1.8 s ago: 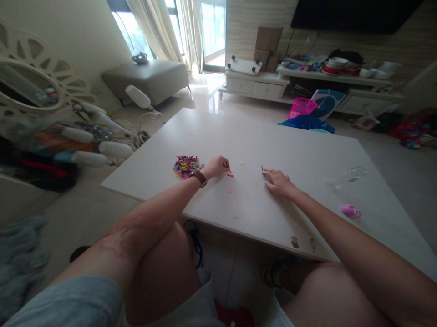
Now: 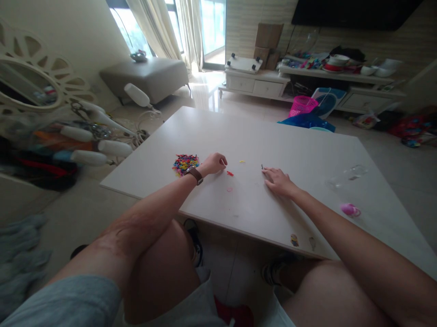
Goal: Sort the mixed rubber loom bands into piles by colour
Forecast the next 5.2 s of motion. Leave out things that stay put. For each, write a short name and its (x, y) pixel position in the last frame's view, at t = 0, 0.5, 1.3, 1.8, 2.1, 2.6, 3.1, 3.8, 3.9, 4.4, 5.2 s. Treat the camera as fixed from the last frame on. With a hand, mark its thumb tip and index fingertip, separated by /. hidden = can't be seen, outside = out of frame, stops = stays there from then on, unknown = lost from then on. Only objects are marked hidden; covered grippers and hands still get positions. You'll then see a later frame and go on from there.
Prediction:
left hand: (224, 168)/(226, 167) (228, 170)/(229, 167) (229, 188)/(235, 188) (206, 155)/(206, 154) (199, 161)/(201, 159) (195, 154)/(196, 153) (196, 168)/(195, 164) (196, 165)/(194, 163) (196, 164)/(195, 163) (196, 162)/(197, 160) (196, 161)/(197, 158)

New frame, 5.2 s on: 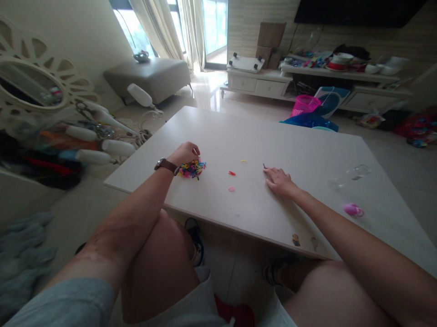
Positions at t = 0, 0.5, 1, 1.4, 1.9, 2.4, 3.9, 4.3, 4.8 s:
left hand: (198, 160)/(199, 158) (197, 159)/(200, 157) (214, 163)/(212, 160) (239, 175)/(237, 170) (252, 180)/(249, 178) (253, 183)/(250, 182) (250, 179)/(246, 177) stops
right hand: (267, 180)/(262, 171) (267, 180)/(263, 172) (267, 179)/(264, 172) (250, 187)/(241, 175) (253, 181)/(249, 183) (255, 180)/(252, 181) (250, 188)/(245, 189) (250, 188)/(247, 189) (253, 184)/(250, 186)

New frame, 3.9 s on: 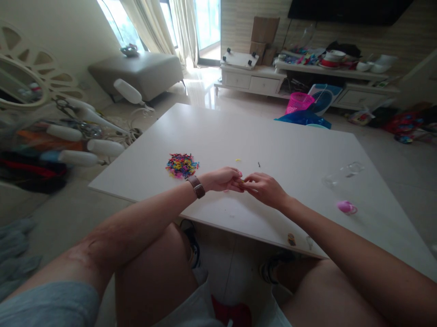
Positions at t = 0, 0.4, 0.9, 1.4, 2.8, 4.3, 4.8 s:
blue loom band: hidden hidden hidden (248, 181) (262, 179) (264, 182) (264, 182)
left hand: (245, 178)/(241, 176) (244, 180)/(242, 176) (244, 178)/(244, 176) (249, 179)/(243, 176) (241, 173)/(234, 170) (236, 165)/(232, 161) (251, 176)/(247, 173)
right hand: (245, 188)/(240, 189) (245, 188)/(242, 189) (248, 184)/(245, 186) (251, 182)/(248, 184) (267, 181)/(262, 180) (263, 174)/(262, 177) (256, 177)/(261, 179)

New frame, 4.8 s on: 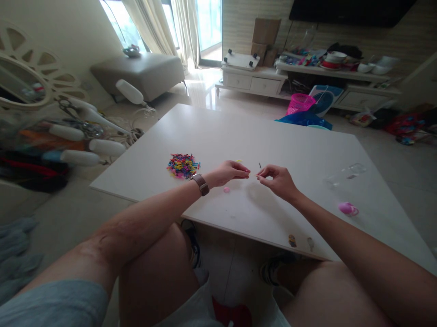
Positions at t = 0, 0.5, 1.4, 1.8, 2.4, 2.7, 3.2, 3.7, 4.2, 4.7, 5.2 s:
yellow loom band: hidden (255, 175) (234, 159) (234, 160) (236, 160) stops
pink loom band: hidden hidden hidden hidden hidden (248, 171) (254, 179) (252, 179) (228, 185) stops
left hand: (252, 176)/(248, 173) (257, 179)/(253, 176) (235, 159)/(233, 156) (232, 161)/(233, 158) (245, 168)/(240, 165) (250, 175)/(247, 171) (256, 184)/(255, 181) (257, 180)/(252, 179) (227, 185)/(228, 185) (224, 186)/(224, 186) (235, 179)/(237, 179)
right hand: (257, 178)/(262, 180) (257, 175)/(263, 178) (263, 167)/(270, 165) (265, 167)/(271, 167) (259, 172)/(262, 172) (254, 176)/(256, 176) (255, 180)/(253, 182) (253, 184)/(252, 183) (257, 182)/(256, 184) stops

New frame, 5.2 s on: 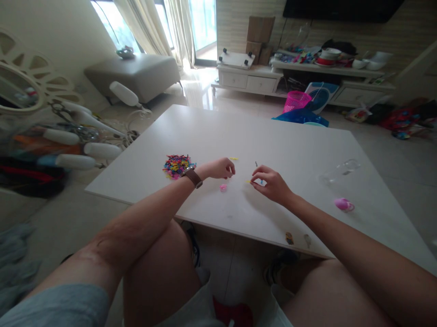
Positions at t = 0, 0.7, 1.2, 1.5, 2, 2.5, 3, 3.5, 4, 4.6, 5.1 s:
yellow loom band: (249, 183) (243, 167) (234, 158) (233, 157) (232, 158) (230, 161) stops
left hand: (231, 178)/(234, 178) (242, 168)/(243, 168) (229, 160)/(232, 158) (232, 161)/(235, 158) (229, 159)/(233, 157) (229, 163)/(230, 159) (205, 149)/(206, 148) (190, 161)/(190, 160) (181, 172)/(186, 170) (181, 165)/(186, 163) (182, 167)/(186, 162)
right hand: (254, 182)/(252, 185) (254, 179)/(252, 177) (254, 179)/(253, 180) (254, 179)/(253, 181) (254, 179)/(254, 182) (255, 180)/(255, 182) (265, 184)/(262, 177) (264, 182)/(262, 178) stops

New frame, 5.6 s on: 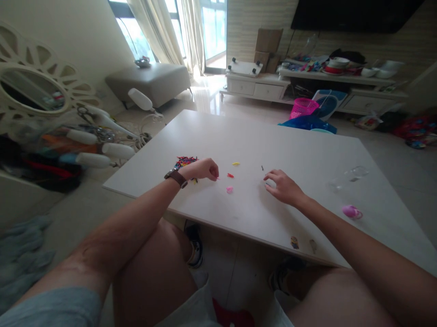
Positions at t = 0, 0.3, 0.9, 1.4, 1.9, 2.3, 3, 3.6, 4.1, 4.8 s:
pink loom band: (218, 178) (230, 188) stops
small tangle of loom bands: hidden hidden hidden hidden hidden (205, 171) (205, 170) (239, 176) (247, 178) (248, 179)
left hand: (216, 182)/(217, 179) (230, 189)/(230, 188) (201, 165)/(203, 163) (202, 170)/(204, 167) (201, 170)/(202, 169) (203, 172)/(204, 171) (202, 171)/(204, 171) (241, 178)/(238, 176) (252, 182)/(246, 178) (252, 181)/(247, 179)
right hand: (266, 185)/(263, 183) (265, 189)/(262, 187) (267, 187)/(264, 187) (266, 188)/(263, 188) (266, 188)/(264, 188) (266, 189)/(263, 189) (266, 190)/(263, 190) (260, 192)/(250, 178) (260, 195)/(246, 180) (260, 196)/(247, 178)

